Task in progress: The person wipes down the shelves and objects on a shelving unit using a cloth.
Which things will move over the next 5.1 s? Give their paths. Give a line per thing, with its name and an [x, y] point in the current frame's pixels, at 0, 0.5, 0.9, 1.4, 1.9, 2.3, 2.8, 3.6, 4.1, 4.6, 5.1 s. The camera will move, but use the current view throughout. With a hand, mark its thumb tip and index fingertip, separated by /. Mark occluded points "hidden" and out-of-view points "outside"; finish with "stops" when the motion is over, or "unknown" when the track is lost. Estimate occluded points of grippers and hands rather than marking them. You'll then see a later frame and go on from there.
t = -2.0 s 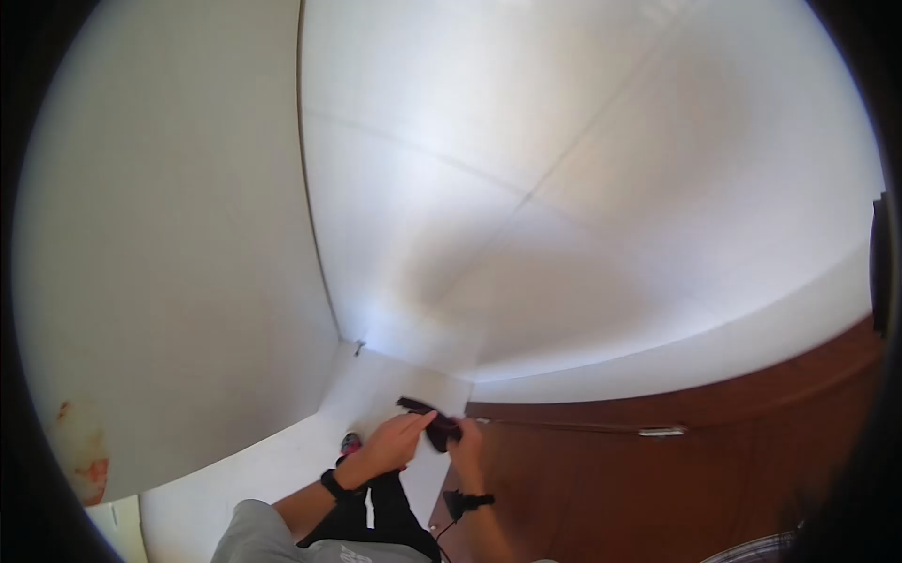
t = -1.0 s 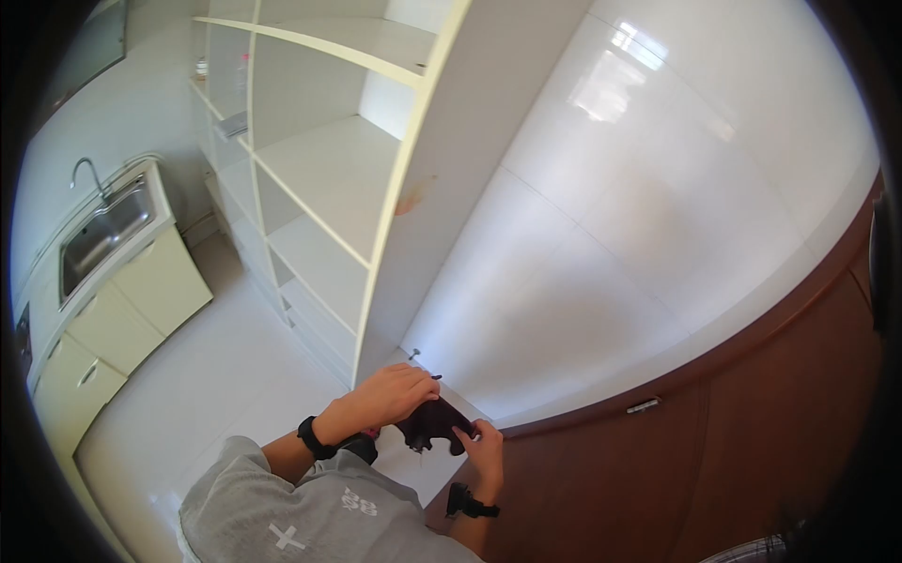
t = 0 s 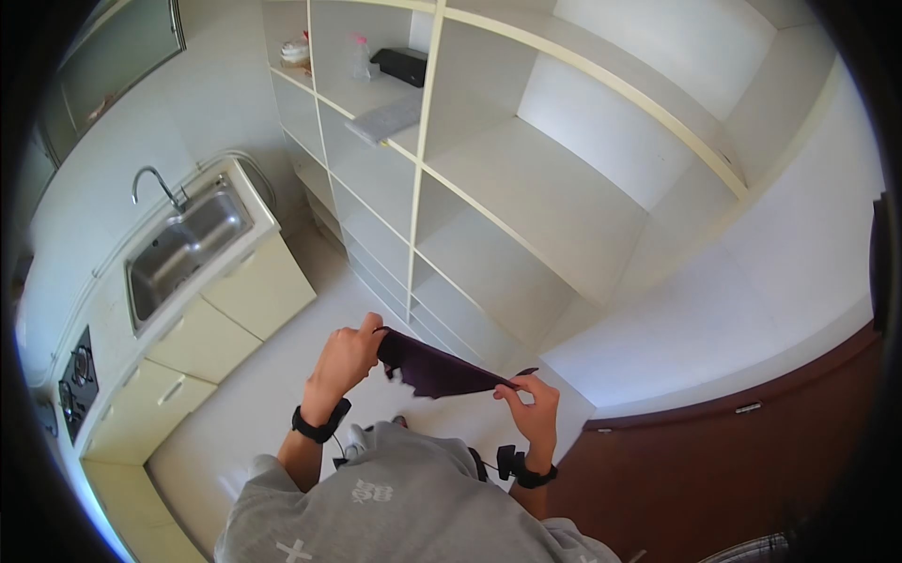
dark purple cloth: [437, 370] [455, 303] [577, 220] [560, 243] [494, 196] [483, 180] [491, 191] [564, 261] [485, 187] [478, 189] [453, 188]
left hand: [384, 342]/[377, 335] [401, 273]/[397, 264] [540, 223]/[544, 187] [549, 242]/[554, 214] [476, 175]/[479, 150] [466, 171]/[470, 150] [487, 193]/[491, 174] [541, 263]/[556, 237] [467, 178]/[470, 156] [463, 177]/[461, 155] [436, 194]/[445, 168]
right hand: [497, 389]/[505, 387] [518, 308]/[529, 306] [593, 252]/[621, 242] [578, 252]/[600, 248] [521, 212]/[546, 207] [500, 191]/[522, 183] [502, 193]/[519, 187] [588, 270]/[604, 276] [512, 196]/[530, 183] [510, 180]/[527, 173] [481, 194]/[490, 182]

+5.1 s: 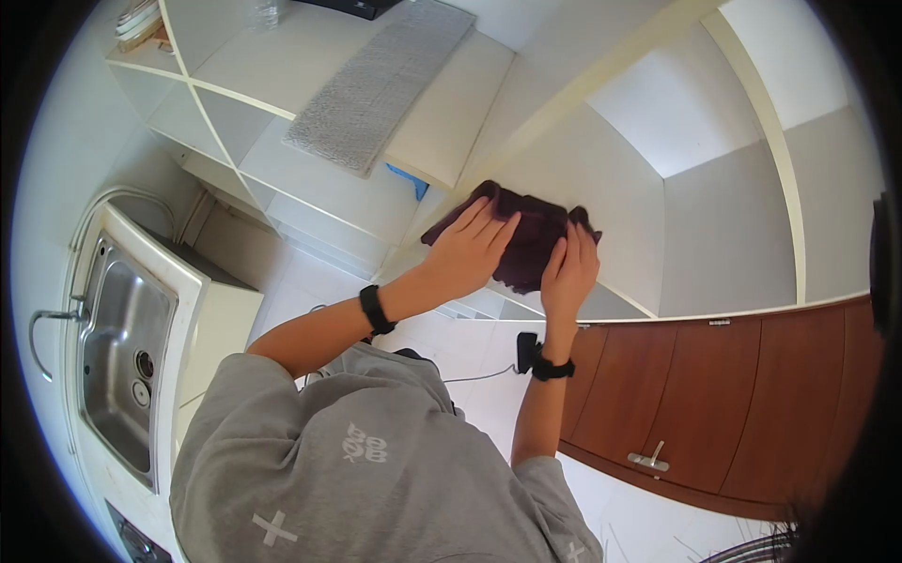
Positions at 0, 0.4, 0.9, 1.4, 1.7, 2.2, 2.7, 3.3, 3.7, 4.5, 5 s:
dark purple cloth: [523, 236] [501, 326] [468, 366] [502, 273] [479, 248] [500, 260] [532, 277] [495, 257] [452, 239] [464, 218] [469, 220]
left hand: [502, 250]/[514, 214] [453, 329]/[484, 314] [453, 390]/[480, 373] [475, 263]/[480, 233] [468, 251]/[460, 225] [498, 256]/[493, 232] [537, 279]/[535, 255] [495, 258]/[495, 234] [445, 239]/[444, 217] [468, 198]/[462, 178] [479, 179]/[471, 161]
right hand: [562, 240]/[572, 222] [539, 340]/[549, 338] [497, 387]/[503, 387] [524, 279]/[539, 269] [486, 259]/[503, 247] [507, 257]/[518, 244] [545, 276]/[560, 269] [505, 250]/[521, 242] [454, 238]/[470, 224] [466, 201]/[479, 187] [473, 190]/[481, 177]

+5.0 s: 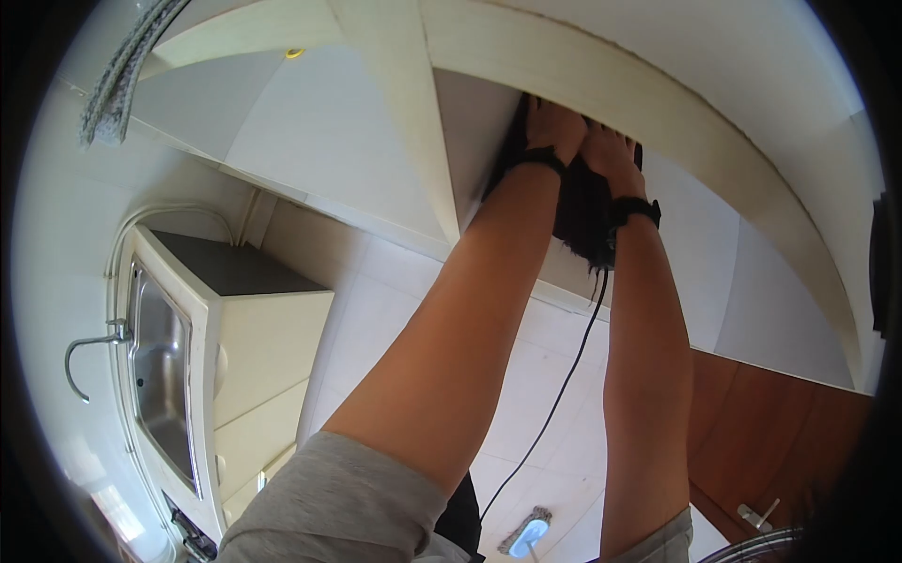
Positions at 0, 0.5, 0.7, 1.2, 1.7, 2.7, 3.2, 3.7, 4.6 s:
dark purple cloth: [578, 180] [578, 175] [574, 177] [605, 183] [660, 227] [570, 222] [567, 227] [567, 230] [565, 251]
left hand: [583, 108]/[565, 81] [574, 105]/[567, 84] [579, 114]/[576, 95] [654, 169]/[655, 139] [709, 249]/[714, 216] [556, 213]/[544, 168] [551, 219]/[547, 175] [545, 219]/[548, 179] [538, 232]/[549, 203]
right hand: [578, 128]/[588, 108] [576, 128]/[592, 98] [576, 130]/[589, 106] [644, 182]/[658, 147] [691, 251]/[713, 218] [590, 219]/[617, 190] [579, 230]/[603, 198] [576, 236]/[595, 208] [574, 260]/[589, 242]

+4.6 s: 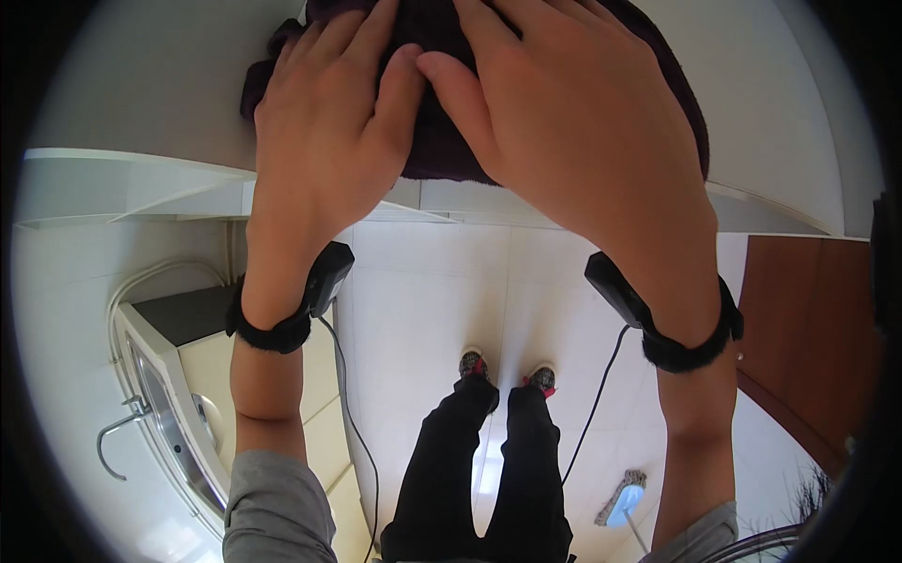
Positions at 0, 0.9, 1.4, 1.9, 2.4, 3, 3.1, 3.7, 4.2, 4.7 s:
dark purple cloth: [458, 77] [468, 137] [455, 179] [512, 174] [516, 165] [519, 170] [520, 170] [518, 177] [520, 177] [585, 177]
left hand: [380, 72]/[385, 15] [406, 101]/[381, 121] [405, 169]/[379, 138] [497, 168]/[475, 146] [501, 164]/[477, 137] [500, 168]/[479, 144] [500, 168]/[478, 142] [496, 184]/[477, 158] [521, 169]/[496, 142] [605, 182]/[588, 149]
right hand: [461, 66]/[497, 23] [439, 111]/[495, 81] [467, 162]/[499, 138] [534, 175]/[550, 141] [534, 162]/[548, 129] [535, 163]/[544, 135] [535, 163]/[543, 136] [532, 166]/[535, 139] [546, 176]/[551, 147] [638, 166]/[651, 145]

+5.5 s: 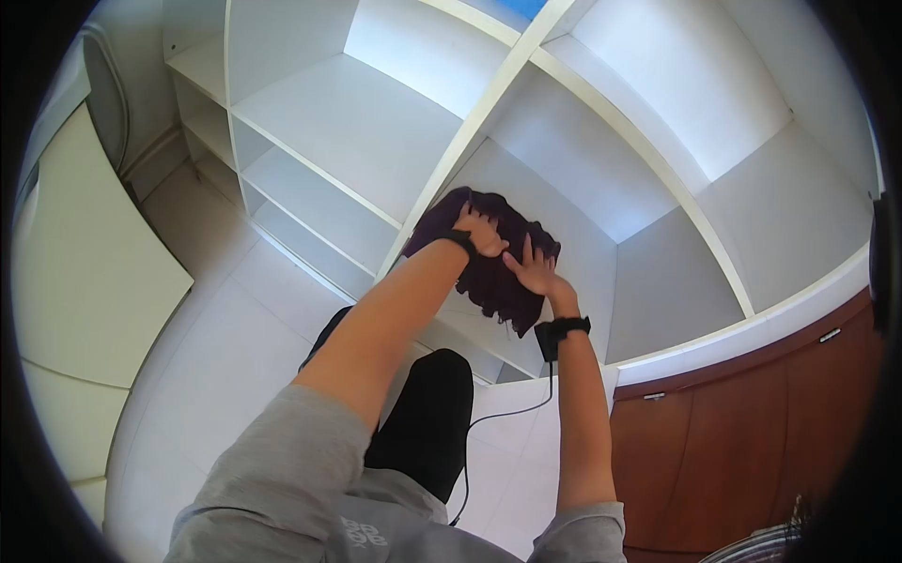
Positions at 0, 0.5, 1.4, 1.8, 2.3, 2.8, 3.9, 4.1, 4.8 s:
dark purple cloth: [489, 255] [502, 222] [507, 210] [508, 223] [512, 284] [553, 291] [564, 265] [564, 277] [553, 300]
left hand: [505, 245]/[492, 215] [517, 205]/[497, 177] [522, 195]/[504, 169] [515, 213]/[501, 187] [517, 300]/[510, 263] [572, 297]/[565, 270] [576, 272]/[567, 248] [574, 282]/[568, 255] [559, 306]/[561, 281]
right hand: [501, 255]/[528, 236] [514, 217]/[536, 206] [517, 203]/[538, 196] [518, 222]/[536, 212] [536, 306]/[544, 277] [575, 288]/[591, 279] [583, 268]/[594, 261] [582, 278]/[593, 270] [567, 302]/[581, 286]

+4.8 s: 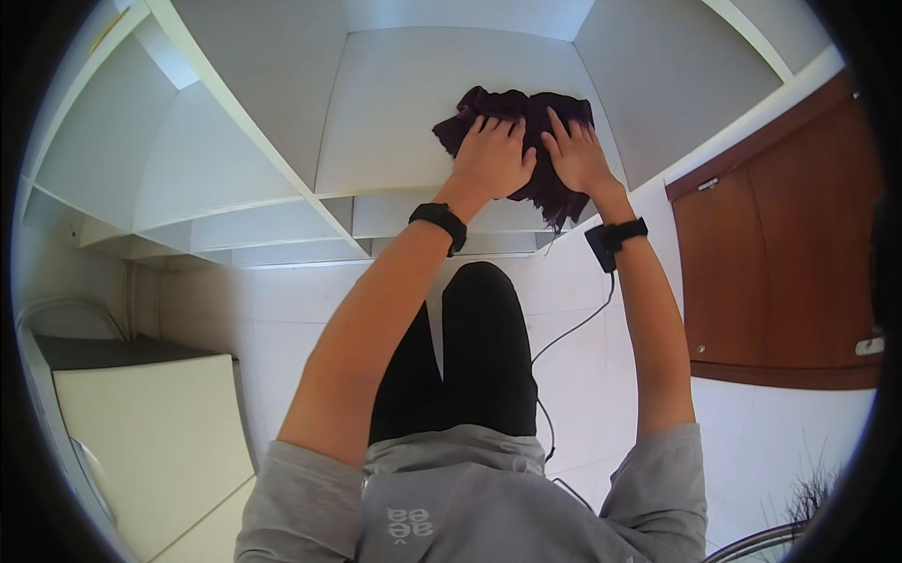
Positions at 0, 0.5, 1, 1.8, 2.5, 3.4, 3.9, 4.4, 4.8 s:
dark purple cloth: [524, 148] [516, 145] [421, 146] [570, 163] [385, 170] [504, 265] [477, 205] [431, 223] [484, 213]
left hand: [532, 153]/[518, 121] [514, 152]/[493, 118] [414, 160]/[401, 134] [577, 180]/[556, 140] [383, 184]/[353, 158] [440, 280]/[465, 242] [439, 217]/[425, 181] [405, 217]/[376, 191] [457, 220]/[445, 191]
right hand: [544, 139]/[552, 111] [531, 148]/[545, 120] [445, 161]/[452, 133] [597, 166]/[605, 142] [402, 168]/[400, 137] [591, 271]/[591, 242] [515, 204]/[528, 175] [457, 225]/[470, 187] [521, 212]/[540, 188]

